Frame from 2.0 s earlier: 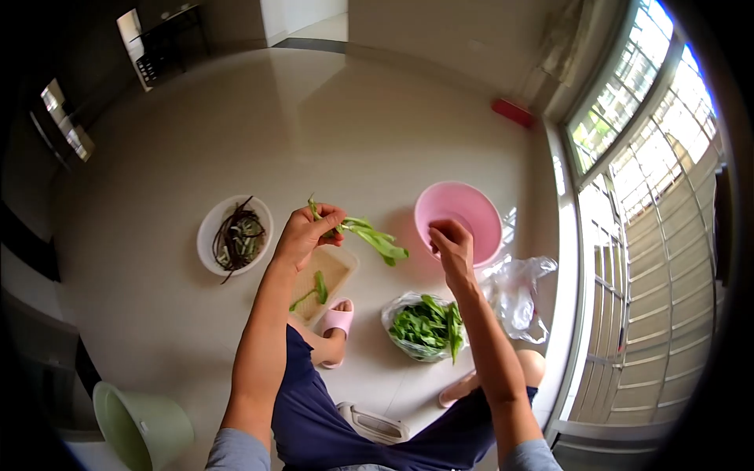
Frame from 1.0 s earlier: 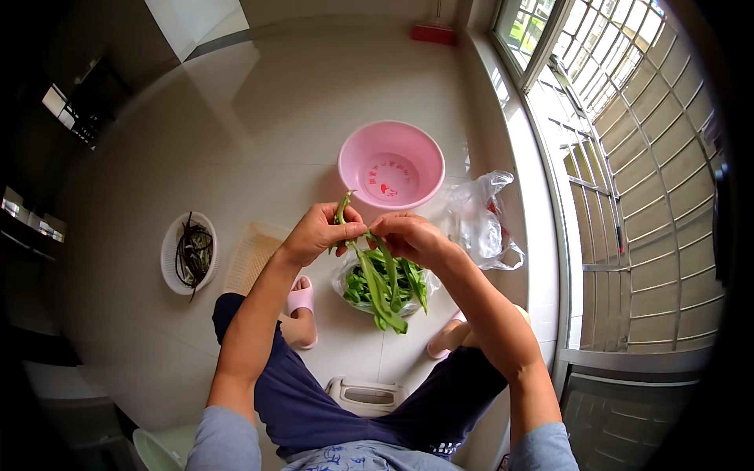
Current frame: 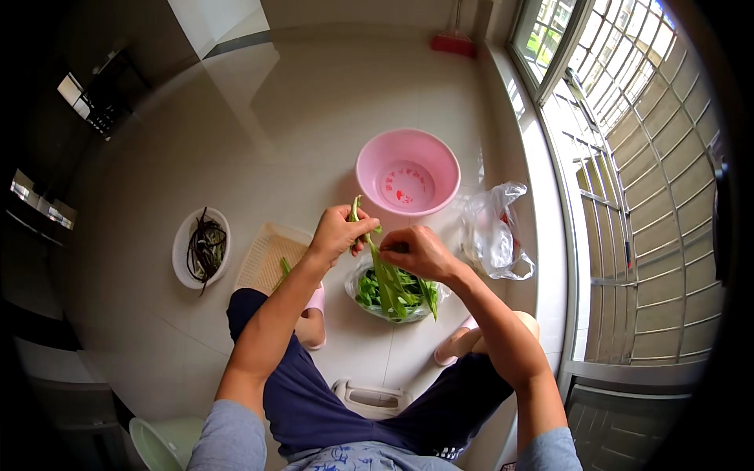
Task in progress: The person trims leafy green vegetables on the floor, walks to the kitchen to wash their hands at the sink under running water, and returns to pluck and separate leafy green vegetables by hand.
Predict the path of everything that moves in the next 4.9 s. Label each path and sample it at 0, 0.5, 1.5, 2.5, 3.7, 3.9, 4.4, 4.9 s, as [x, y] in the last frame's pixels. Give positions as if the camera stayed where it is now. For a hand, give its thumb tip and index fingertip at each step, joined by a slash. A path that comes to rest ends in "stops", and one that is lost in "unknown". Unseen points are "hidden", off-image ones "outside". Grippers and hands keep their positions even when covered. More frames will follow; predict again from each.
leafy green vegetable stalk: [378, 259] [387, 269] [394, 261] [533, 230] [396, 282] [387, 282] stops
left hand: [377, 221]/[369, 224] [371, 213]/[368, 216] [378, 218]/[374, 220] [433, 221]/[438, 231] [399, 249]/[398, 257] [387, 246]/[389, 255] [378, 262]/[383, 264] [380, 246]/[379, 246]
right hand: [387, 255]/[387, 249] [387, 240]/[384, 243] [381, 243]/[381, 243] [564, 189]/[555, 186] [407, 242]/[403, 244] [397, 243]/[390, 244] [396, 267]/[381, 251] [394, 250]/[388, 240]

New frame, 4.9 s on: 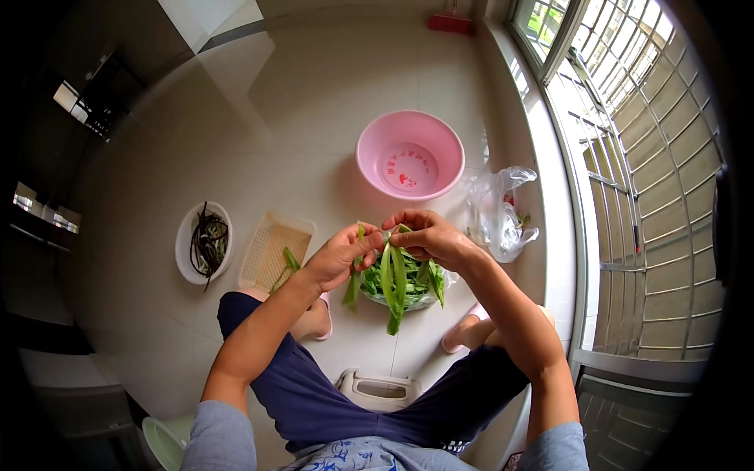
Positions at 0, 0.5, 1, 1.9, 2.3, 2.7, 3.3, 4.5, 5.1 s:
leafy green vegetable stalk: [391, 271] [371, 268] [376, 264] [373, 285] [373, 290] [372, 292] [362, 260] [288, 269] [288, 269]
translucent white plastic bag: [500, 215] [500, 215] [500, 215] [500, 215] [500, 215] [500, 215] [500, 215] [500, 220] [509, 240]
left hand: [379, 237]/[379, 236] [376, 247]/[382, 241] [369, 230]/[377, 226] [404, 264]/[410, 266] [408, 274]/[412, 282] [405, 271]/[406, 281] [375, 266]/[373, 259] [288, 179]/[279, 157] [494, 247]/[503, 246]
right hand: [395, 240]/[388, 229] [398, 235]/[388, 222] [399, 218]/[384, 218] [402, 245]/[392, 237] [404, 261]/[392, 256] [403, 257]/[404, 254] [508, 198]/[504, 199] [543, 254]/[539, 253] [540, 288]/[538, 280]

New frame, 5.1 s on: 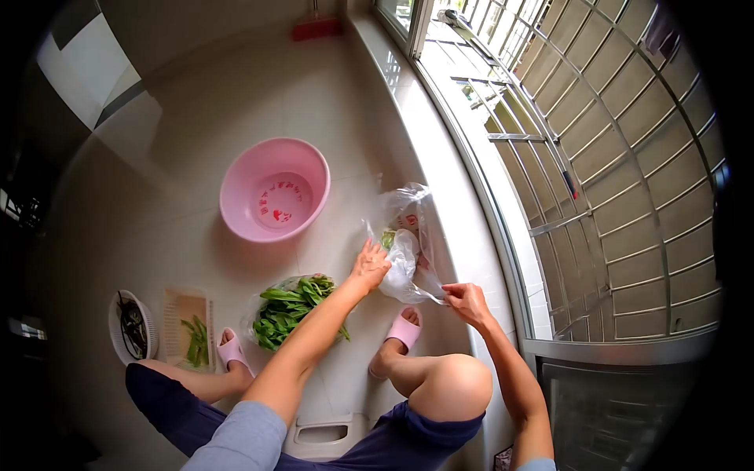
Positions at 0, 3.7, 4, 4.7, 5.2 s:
translucent white plastic bag: [402, 247] hidden hidden [311, 226] [311, 226]
right hand: [446, 297]/[442, 289] [26, 274]/[31, 273] [43, 281]/[48, 280] [38, 144]/[42, 144] [60, 120]/[60, 122]

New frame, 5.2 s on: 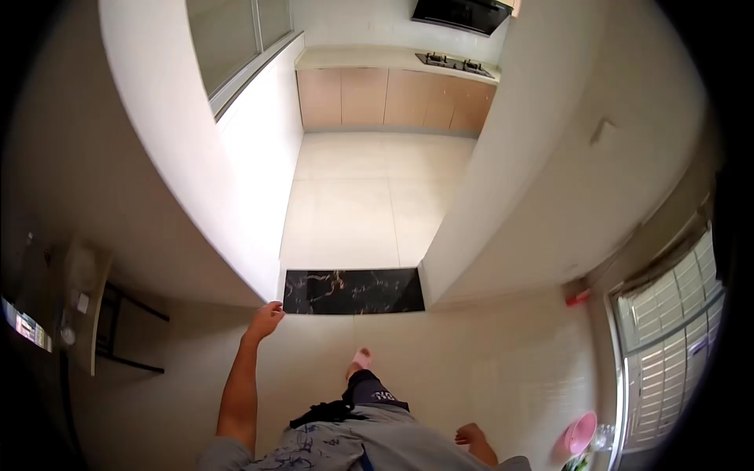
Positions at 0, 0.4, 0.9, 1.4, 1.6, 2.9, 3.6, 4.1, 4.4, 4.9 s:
left hand: [279, 315]/[277, 309] [251, 346]/[251, 351] [321, 145]/[320, 147] [383, 136]/[382, 137] [368, 145]/[367, 145] [565, 141]/[560, 147] [566, 168]/[565, 173] [569, 158]/[566, 161] unknown
right hand: [457, 429]/[457, 431] [416, 251]/[416, 249] [421, 156]/[423, 156] [482, 150]/[484, 153] [492, 148]/[494, 153] [579, 150]/[590, 153] [581, 169]/[587, 172] [580, 156]/[580, 158] unknown

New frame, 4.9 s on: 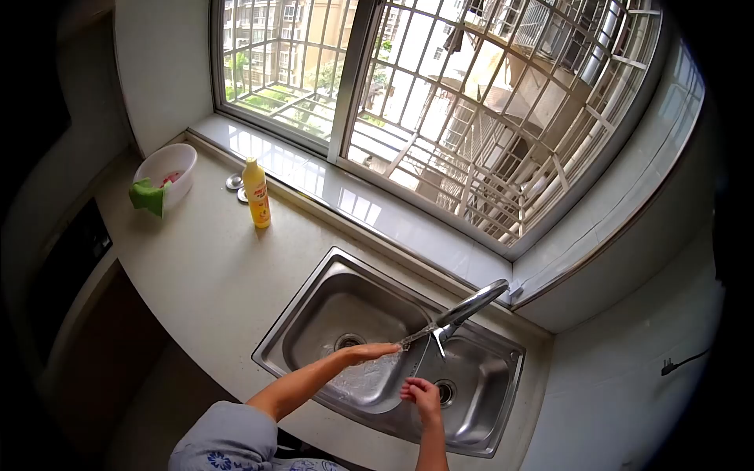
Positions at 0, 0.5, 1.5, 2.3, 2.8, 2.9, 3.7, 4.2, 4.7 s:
left hand: [400, 351]/[394, 344] [349, 396]/[345, 379] [393, 316]/[400, 325] [402, 341]/[395, 342] [369, 324]/[377, 328] [372, 321]/[380, 327] [398, 351]/[395, 352] [387, 343]/[389, 345] [404, 342]/[404, 341]
right hand: [411, 385]/[406, 381] [370, 316]/[363, 317] [390, 331]/[385, 335] [391, 332]/[387, 330] [364, 335]/[364, 339] [366, 329]/[366, 336] [421, 352]/[432, 342] [442, 359]/[448, 354] [445, 352]/[451, 344]

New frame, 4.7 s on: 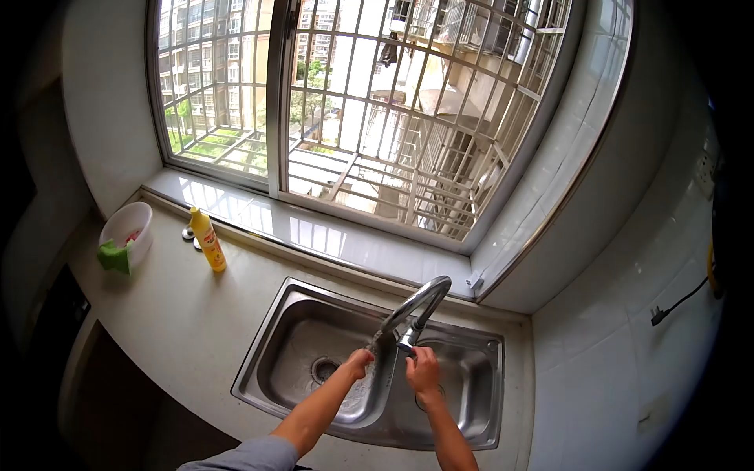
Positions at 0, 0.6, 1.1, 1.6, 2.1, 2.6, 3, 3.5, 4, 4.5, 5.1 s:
left hand: [373, 355]/[374, 355] [357, 354]/[359, 343] [336, 335]/[350, 336] [344, 337]/[358, 340] [346, 339]/[345, 344] [353, 366]/[348, 361] [377, 376]/[355, 352] [322, 334]/[334, 348] [339, 404]/[353, 373] [316, 401]/[342, 388] [321, 447]/outside
right hand: [409, 357]/[413, 348] [366, 341]/[359, 341] [369, 336]/[363, 334] [357, 330]/[349, 336] [337, 356]/[346, 356] [345, 349]/[344, 351] [355, 353]/[351, 356] [335, 375]/[329, 363] [380, 394]/[371, 389] [358, 398]/[361, 389] outside

